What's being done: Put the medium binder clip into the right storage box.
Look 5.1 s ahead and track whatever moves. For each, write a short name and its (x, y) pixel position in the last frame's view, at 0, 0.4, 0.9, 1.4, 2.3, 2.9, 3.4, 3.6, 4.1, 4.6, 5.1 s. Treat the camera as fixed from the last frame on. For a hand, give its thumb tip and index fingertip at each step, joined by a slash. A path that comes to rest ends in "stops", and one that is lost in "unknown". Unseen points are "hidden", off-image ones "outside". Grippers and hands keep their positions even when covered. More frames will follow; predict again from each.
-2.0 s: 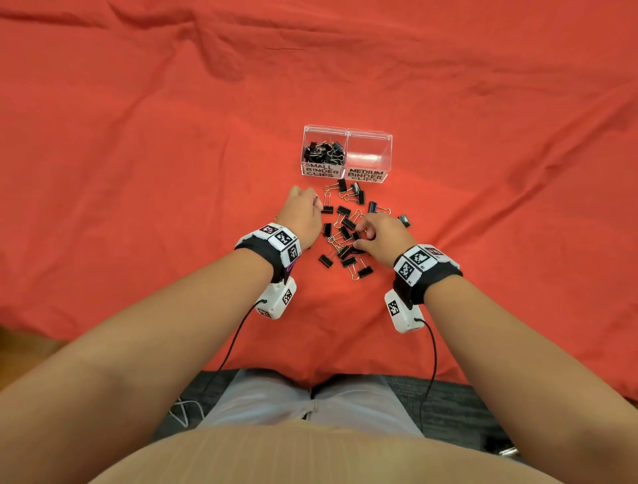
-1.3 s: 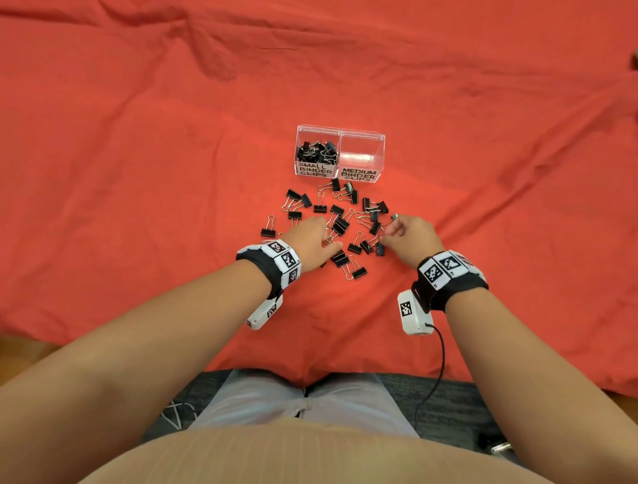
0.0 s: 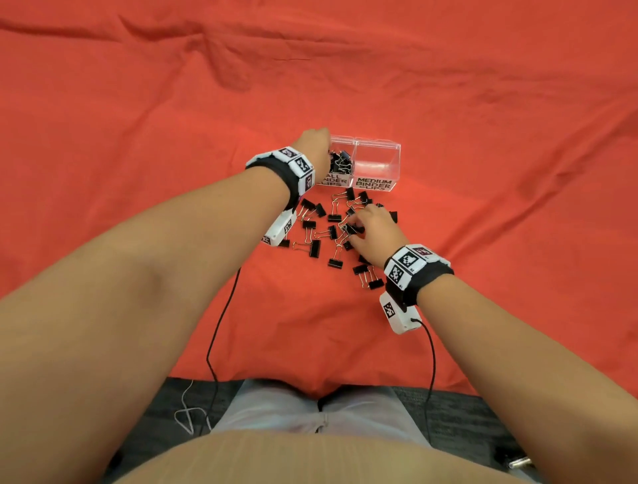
black binder clip: (309, 225) (309, 225) (309, 225) (309, 225) (309, 225) (318, 230) (320, 229) (329, 211) hidden hidden hidden
black binder clip: hidden hidden hidden hidden hidden (377, 214) (377, 214) (378, 211) (390, 207) (381, 197) (373, 213)
black binder clip: hidden hidden hidden hidden (385, 223) (403, 193) (377, 169) (377, 169) hidden hidden hidden
black binder clip: (335, 263) (335, 263) (336, 264) (345, 233) hidden hidden hidden hidden hidden hidden hidden
left hand: (317, 155)/(325, 146) (313, 207)/(319, 202) (324, 251)/(321, 238) (285, 227)/(279, 225) (296, 232)/(290, 225) (308, 235)/(305, 227) (310, 231)/(305, 224) (320, 212)/(321, 211) (379, 152)/(385, 156) (343, 172)/(349, 169) (291, 254)/(288, 235)
right hand: (352, 236)/(349, 223) (349, 246)/(348, 235) (331, 271)/(332, 257) (344, 236)/(344, 231) (391, 210)/(391, 205) (391, 193)/(394, 193) (386, 167)/(387, 162) (374, 210)/(379, 202) (388, 209)/(393, 203) (373, 198)/(374, 197) (370, 213)/(375, 210)

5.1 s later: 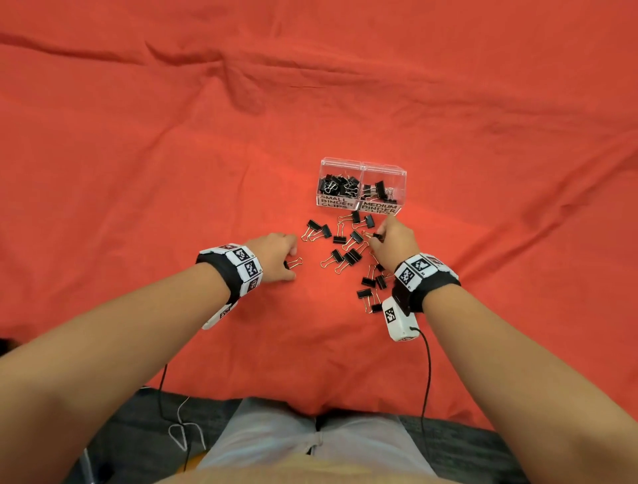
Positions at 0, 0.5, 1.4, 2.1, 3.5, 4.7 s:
black binder clip: (326, 232) (326, 232) (327, 235) (378, 189) hidden hidden
black binder clip: (288, 264) (311, 231) hidden hidden hidden hidden
black binder clip: (337, 255) (337, 255) (337, 255) (337, 255) hidden (372, 189)
black binder clip: (357, 237) (357, 237) (365, 238) (373, 259) hidden hidden
black binder clip: (378, 237) (388, 181) hidden hidden hidden hidden
left hand: (296, 274)/(293, 254) (315, 235)/(311, 235) (330, 236)/(322, 227) (380, 189)/(371, 186) (348, 257)/(341, 247) (370, 188)/(374, 183)
right hand: (375, 236)/(380, 234) (391, 182)/(387, 177) (365, 242)/(361, 233) (371, 259)/(365, 247) (381, 263)/(387, 252) (391, 205)/(391, 201)

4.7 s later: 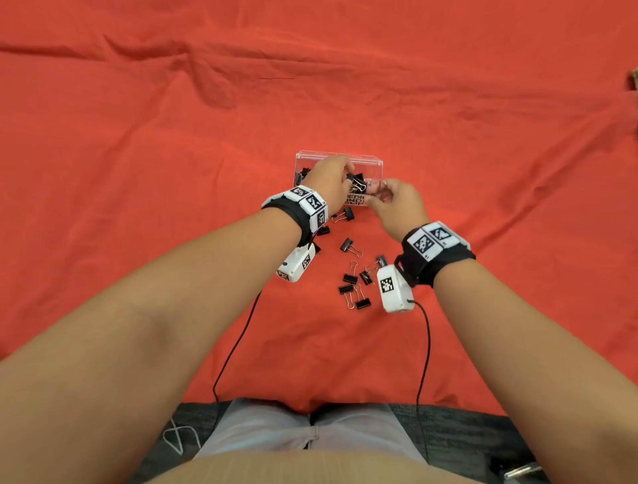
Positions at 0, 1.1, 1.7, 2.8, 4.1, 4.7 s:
black binder clip: (382, 261) hidden hidden hidden (383, 260) (389, 187)
black binder clip: (334, 210) (334, 210) (334, 210) hidden (330, 228) hidden
black binder clip: (349, 214) (349, 214) (349, 214) (375, 234) hidden hidden
black binder clip: (323, 231) (321, 231) (359, 182) hidden hidden hidden
black binder clip: hidden (291, 222) (296, 224) (363, 165) hidden hidden
left hand: (346, 180)/(350, 174) (287, 222)/(280, 218) (290, 228)/(291, 217) (365, 164)/(364, 159) (324, 227)/(327, 218) (350, 181)/(362, 178)
right hand: (368, 196)/(368, 192) (325, 235)/(321, 222) (352, 181)/(354, 180) (370, 233)/(373, 231) (381, 265)/(379, 253) (389, 190)/(387, 184)

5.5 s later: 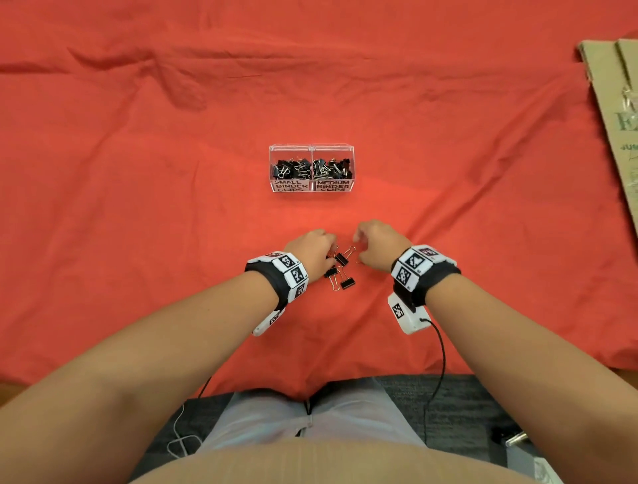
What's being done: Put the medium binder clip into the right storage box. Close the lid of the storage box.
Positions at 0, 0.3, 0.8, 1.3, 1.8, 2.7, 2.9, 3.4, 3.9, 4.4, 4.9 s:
black binder clip: (347, 283) (347, 283) (347, 283) (347, 283) (347, 283) (347, 283) (347, 283) (347, 283) (347, 242) (339, 157) hidden
black binder clip: (331, 272) (331, 272) (331, 272) (331, 272) (331, 272) (331, 272) (329, 275) (322, 276) (318, 179) hidden hidden
black binder clip: hidden hidden (328, 260) (325, 247) (338, 157) hidden hidden hidden hidden hidden hidden
black binder clip: (341, 259) (341, 259) (341, 259) (341, 259) (350, 233) (348, 200) (344, 156) hidden hidden hidden hidden
black binder clip: (365, 257) (365, 257) (357, 150) hidden hidden hidden hidden hidden hidden hidden hidden
left hand: (336, 259)/(333, 251) (338, 259)/(336, 249) (320, 254)/(329, 230) (319, 254)/(322, 235) (337, 161)/(342, 147) (322, 249)/(326, 246) (332, 279)/(338, 266) (324, 279)/(325, 268) (321, 178)/(322, 175) (333, 159)/(330, 160) (269, 133)/(270, 144)
right hand: (364, 256)/(356, 245) (367, 257)/(358, 251) (353, 153)/(348, 149) (348, 245)/(340, 240) (354, 226)/(350, 228) (352, 202)/(351, 197) (347, 164)/(345, 160) (340, 222)/(335, 220) (347, 241)/(349, 238) (342, 159)/(344, 160) (352, 136)/(348, 136)

